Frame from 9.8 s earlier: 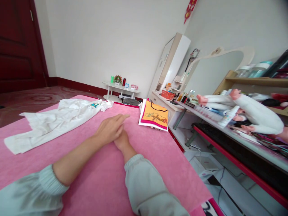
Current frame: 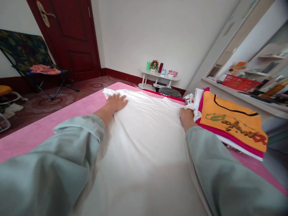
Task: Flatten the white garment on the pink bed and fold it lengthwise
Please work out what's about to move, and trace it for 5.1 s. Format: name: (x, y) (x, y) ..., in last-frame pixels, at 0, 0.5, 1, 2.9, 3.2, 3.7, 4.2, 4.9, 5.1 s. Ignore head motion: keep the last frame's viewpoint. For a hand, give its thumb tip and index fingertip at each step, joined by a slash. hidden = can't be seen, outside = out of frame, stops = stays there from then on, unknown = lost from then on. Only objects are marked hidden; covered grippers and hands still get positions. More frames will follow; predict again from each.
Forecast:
white T-shirt: (148, 147) (146, 148) (143, 154) (140, 176) (147, 164) (150, 146) (144, 145) (143, 149) (142, 150)
left hand: (127, 100)/(125, 96) (137, 108)/(137, 102) (135, 114)/(136, 106) (51, 159)/(61, 144) (148, 142)/(145, 127) (149, 134)/(146, 122) (149, 134)/(146, 122) (149, 134)/(146, 122) (149, 132)/(146, 119)

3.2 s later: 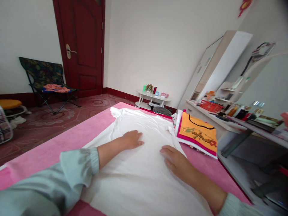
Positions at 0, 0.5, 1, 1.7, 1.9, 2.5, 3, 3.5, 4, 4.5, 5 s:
white T-shirt: (143, 157) (145, 150) (140, 151) (140, 152) (139, 154) (135, 151) (137, 149) (141, 151) (135, 154) (131, 151) (145, 143)
left hand: (144, 143)/(142, 135) (144, 139)/(142, 132) (144, 139)/(142, 132) (144, 139)/(142, 132) (144, 137)/(142, 130) (120, 120)/(114, 116) (120, 115)/(118, 112) (137, 112)/(136, 106) (120, 135)/(120, 128) (97, 147)/(93, 146) (129, 192)/(139, 191)
right hand: (168, 160)/(160, 153) (162, 127)/(161, 127) (157, 122)/(160, 121) (147, 127)/(149, 123) (148, 127)/(151, 123) (152, 130)/(157, 127) (153, 130)/(156, 127) (153, 130)/(156, 127) (152, 130)/(151, 125) (137, 118)/(138, 117) (150, 120)/(150, 119)

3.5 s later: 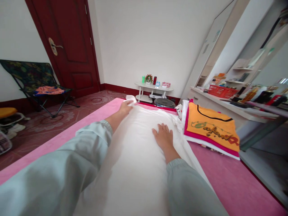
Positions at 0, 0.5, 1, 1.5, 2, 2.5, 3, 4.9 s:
white T-shirt: (142, 155) (133, 162) (127, 161) (143, 151) (145, 150) (145, 149) (145, 149) (136, 147)
left hand: (134, 108)/(132, 102) (112, 142)/(112, 132) (77, 165)/(73, 164) outside (139, 135)/(136, 126) (140, 136)/(140, 128) (139, 135)/(139, 128) (128, 129)/(132, 126)
right hand: (154, 129)/(159, 125) (153, 130)/(152, 123) (134, 117)/(136, 114) (149, 118)/(150, 116) (149, 113)/(150, 112) (156, 116)/(156, 112) (158, 117)/(157, 113) unknown

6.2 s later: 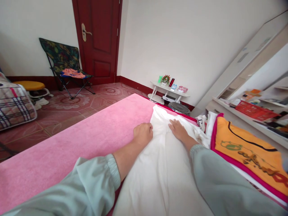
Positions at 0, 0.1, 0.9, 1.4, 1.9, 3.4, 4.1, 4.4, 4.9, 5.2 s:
white T-shirt: (164, 159) (165, 161) (177, 191) (181, 177) (178, 177) (183, 187) (179, 180) (174, 158) (172, 152) (174, 153)
left hand: (150, 130)/(152, 129) (150, 130)/(152, 129) (158, 141)/(160, 142) (159, 147)/(163, 147) (152, 139)/(158, 136) (173, 163)/(178, 165) (183, 164)/(185, 156) (192, 186)/(196, 180) (184, 179)/(186, 181) (179, 176)/(190, 178)
right hand: (170, 124)/(171, 118) (174, 126)/(175, 121) (208, 203)/(195, 192) outside outside outside (205, 169)/(198, 160) (203, 137)/(199, 131) (209, 130)/(209, 132) unknown

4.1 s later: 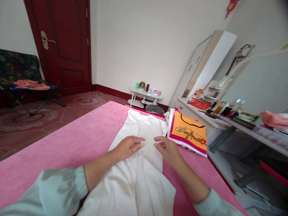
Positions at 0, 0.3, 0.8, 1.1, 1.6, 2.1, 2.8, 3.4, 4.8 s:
white T-shirt: (140, 158) (141, 146) (141, 144) (138, 141) (137, 149) (138, 162) (141, 158) (140, 154) (137, 163)
left hand: (142, 146)/(145, 141) (148, 158)/(152, 154) (145, 157)/(147, 158) (141, 155)/(148, 155) (137, 155)/(144, 154) (138, 146)/(141, 141) (142, 124)/(142, 122) (142, 119)/(141, 118) (135, 194)/(134, 174)
right hand: (156, 145)/(153, 142) (162, 127)/(160, 123) (166, 121)/(168, 123) unknown

